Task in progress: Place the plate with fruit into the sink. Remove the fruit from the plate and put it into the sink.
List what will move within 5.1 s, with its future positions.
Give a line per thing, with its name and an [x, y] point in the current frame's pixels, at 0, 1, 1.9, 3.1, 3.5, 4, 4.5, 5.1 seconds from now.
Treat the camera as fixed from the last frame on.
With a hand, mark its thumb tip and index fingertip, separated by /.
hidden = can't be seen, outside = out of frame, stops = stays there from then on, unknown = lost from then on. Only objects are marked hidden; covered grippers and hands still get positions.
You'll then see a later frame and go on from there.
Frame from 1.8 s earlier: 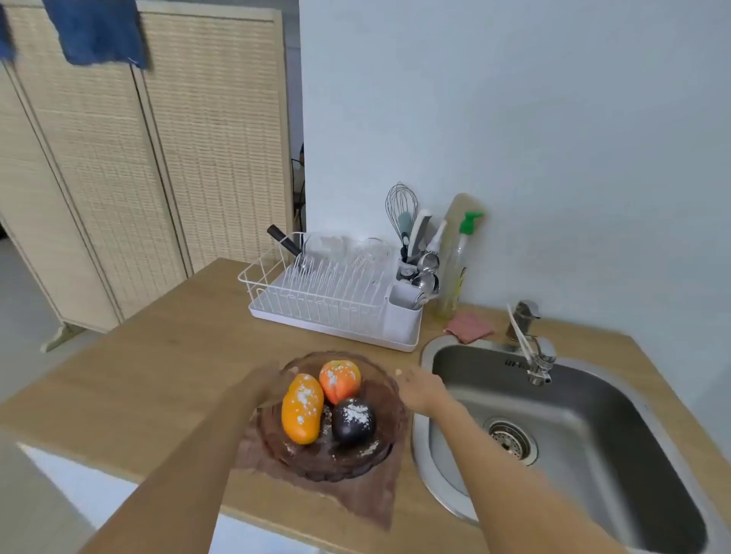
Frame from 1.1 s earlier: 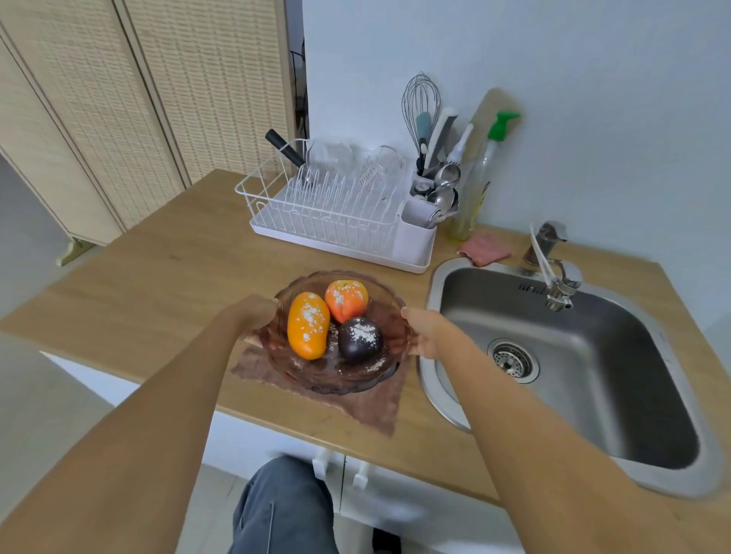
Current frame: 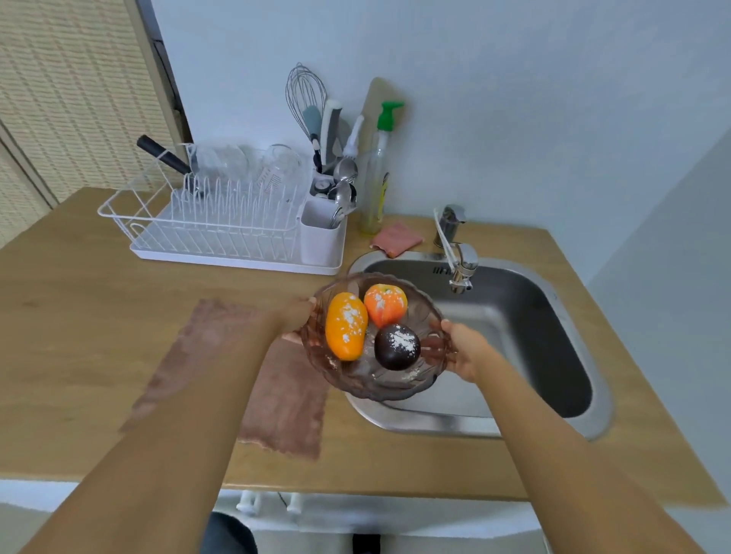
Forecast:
purple glass plate: [375, 336] [432, 372] stops
yellow-orange mango: [346, 327] [408, 362] stops
red-orange apple: [386, 305] [440, 341] [434, 343] stops
dark purple round fruit: [396, 346] [452, 376] [452, 375] [482, 310] [471, 316] stops
left hand: [314, 297]/[326, 315] [384, 348]/[382, 357] [381, 356]/[383, 362] [377, 358]/[370, 347] [379, 360]/[371, 348] [380, 359]/[371, 347] [379, 355]/[372, 349] [378, 355]/[381, 357]
right hand: [441, 324]/[427, 328] [488, 360]/[476, 361] [450, 371]/[467, 353] [471, 324]/[492, 303] [458, 329]/[478, 310] [458, 324]/[480, 306] [464, 320]/[485, 302] [423, 362]/[446, 327]

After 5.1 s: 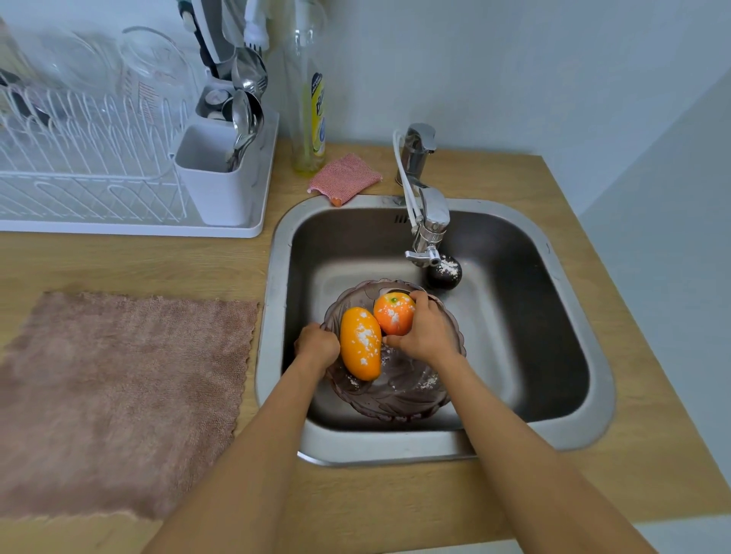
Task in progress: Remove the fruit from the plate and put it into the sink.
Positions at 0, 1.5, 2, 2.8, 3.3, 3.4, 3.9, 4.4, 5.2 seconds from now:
yellow-orange mango: [361, 343] [361, 343] [361, 343] [372, 343] [373, 338] [374, 337] [440, 310] [490, 340] [496, 338]
red-orange apple: [394, 313] [480, 284] stops
left hand: [325, 336]/[330, 336] [325, 335]/[332, 335] [327, 335]/[332, 334] [345, 347]/[351, 346] [343, 346]/[353, 348] [344, 345]/[354, 347] [328, 340]/[334, 340] [324, 340]/[325, 339] [325, 338]/[326, 337]
right hand: [383, 339]/[412, 292] [460, 294]/[501, 282] [462, 297]/[507, 284] [365, 356]/[396, 322] [366, 370]/[392, 327] [367, 370]/[392, 326] [420, 337]/[455, 308] [470, 355]/[511, 339] [476, 353]/[519, 340]

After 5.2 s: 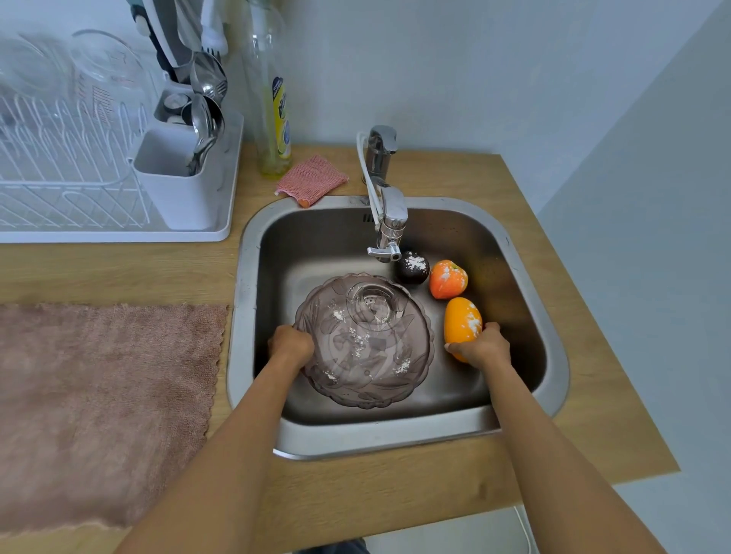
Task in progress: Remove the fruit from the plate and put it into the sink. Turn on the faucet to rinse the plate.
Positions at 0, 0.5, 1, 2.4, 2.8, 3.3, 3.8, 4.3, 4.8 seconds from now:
purple glass plate: [364, 339] [365, 339] [366, 341] [368, 341] [368, 341] [366, 342] [364, 338] [392, 320] [394, 313]
yellow-orange mango: [463, 328] [463, 313] stops
left hand: [299, 338]/[300, 337] [302, 342]/[305, 339] [302, 344]/[310, 340] [299, 340]/[306, 337] [301, 340]/[308, 338] [305, 337]/[308, 337] [306, 346]/[316, 339] [331, 327]/[325, 288] [362, 350]/[366, 333]
right hand: [446, 344]/[485, 330] [445, 252]/[447, 257] [395, 141]/[382, 163] [389, 125]/[387, 127] [391, 123]/[389, 124] [409, 133]/[402, 148] [422, 318]/[437, 319] [437, 326]/[430, 320] [443, 320]/[437, 312]

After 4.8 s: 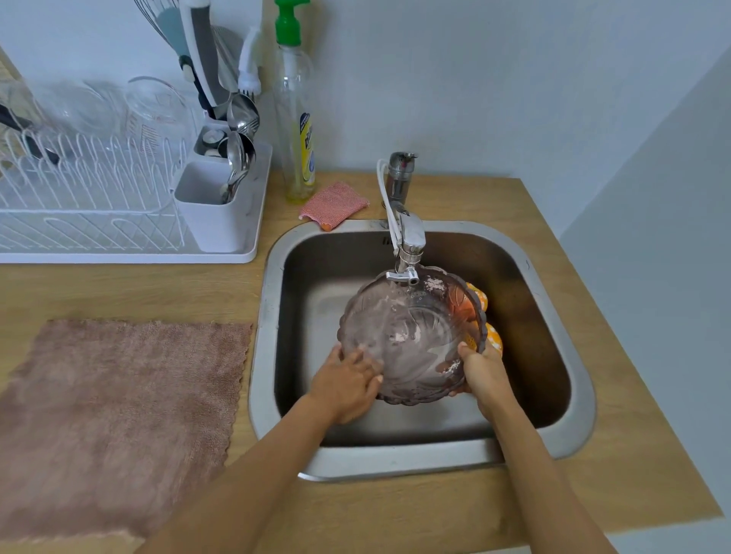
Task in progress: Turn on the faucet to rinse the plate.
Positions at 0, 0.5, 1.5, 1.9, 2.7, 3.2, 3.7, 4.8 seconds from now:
purple glass plate: [412, 335] [415, 327] [400, 349] [402, 343] [410, 349] [415, 326] [421, 317] [352, 314]
left hand: [380, 371]/[384, 354] [396, 382]/[411, 373] [395, 352]/[392, 333] [412, 360]/[418, 340] [356, 343]/[353, 305] [381, 367]/[382, 348] [370, 351]/[357, 316] [318, 341]/[320, 328]
right hand: [462, 344]/[455, 335] [461, 336]/[460, 320] [454, 358]/[445, 353] [451, 357]/[441, 348] [457, 357]/[449, 343] [460, 339]/[458, 317] [467, 335]/[471, 310] [370, 362]/[359, 352]

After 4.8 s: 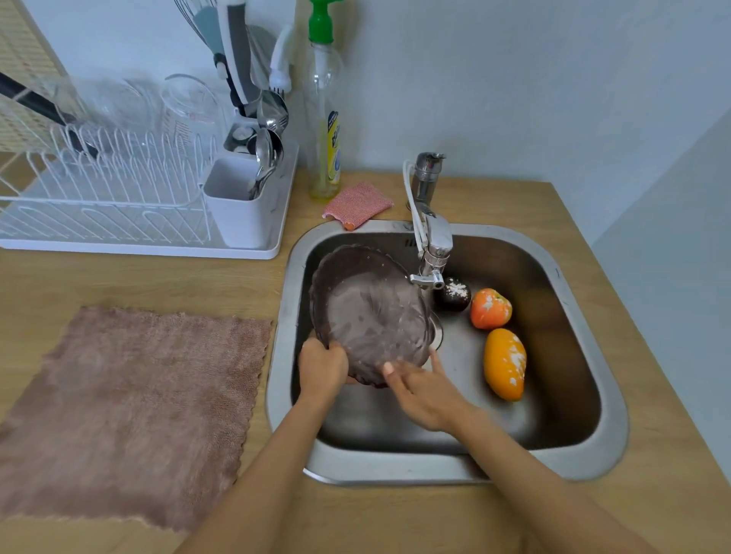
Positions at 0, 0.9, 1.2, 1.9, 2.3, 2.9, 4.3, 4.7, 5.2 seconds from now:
purple glass plate: [371, 315] [369, 310] [370, 311] [384, 356] [391, 360] [394, 362] [434, 341] [468, 345] [480, 346]
left hand: [337, 341]/[339, 328] [329, 337]/[320, 315] [330, 341]/[320, 318] [342, 367]/[334, 328] [349, 372]/[340, 352] [345, 376]/[343, 355] [387, 385]/[389, 371] [428, 408]/[429, 390] [449, 419]/[458, 412]
right hand: [388, 365]/[377, 354] [377, 366]/[356, 360] [377, 372]/[357, 364] [402, 353]/[399, 324] [385, 354]/[375, 333] [397, 350]/[386, 326] [487, 339]/[479, 335] [508, 323]/[513, 299] [500, 299]/[527, 273]

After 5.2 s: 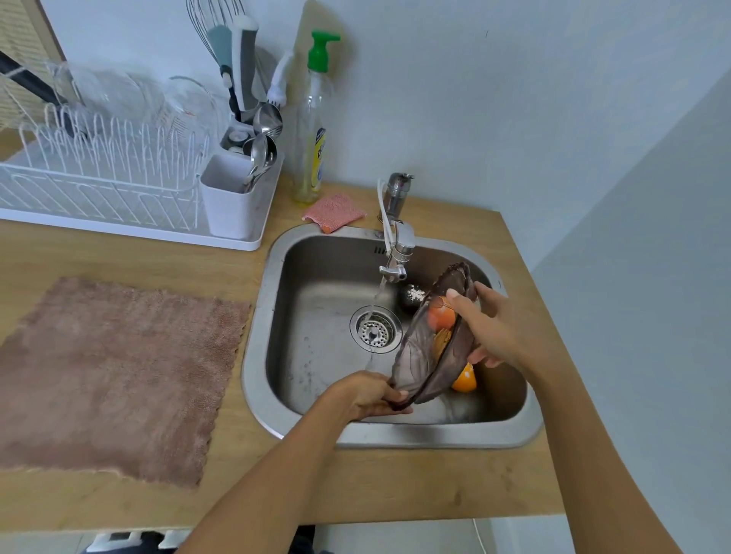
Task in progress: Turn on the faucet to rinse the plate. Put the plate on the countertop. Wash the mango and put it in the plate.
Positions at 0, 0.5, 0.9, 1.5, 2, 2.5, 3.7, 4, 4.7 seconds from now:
purple glass plate: [433, 336] [435, 337] [467, 371] [307, 395] [148, 343] [125, 337] [88, 355] stops
left hand: [403, 402]/[411, 395] [403, 402]/[412, 398] [390, 388]/[389, 353] [212, 369]/[229, 329] [2, 342]/[28, 304] outside/[15, 330] [335, 363]/[323, 336] [347, 375]/[335, 339] [342, 382]/[337, 343]
right hand: [449, 289]/[473, 274] [453, 291]/[478, 280] [535, 383]/[527, 381] [405, 402]/[382, 394] [241, 339]/[214, 343] [213, 331]/[198, 334] [421, 355]/[420, 359] [448, 350]/[477, 342] [425, 366]/[461, 361]

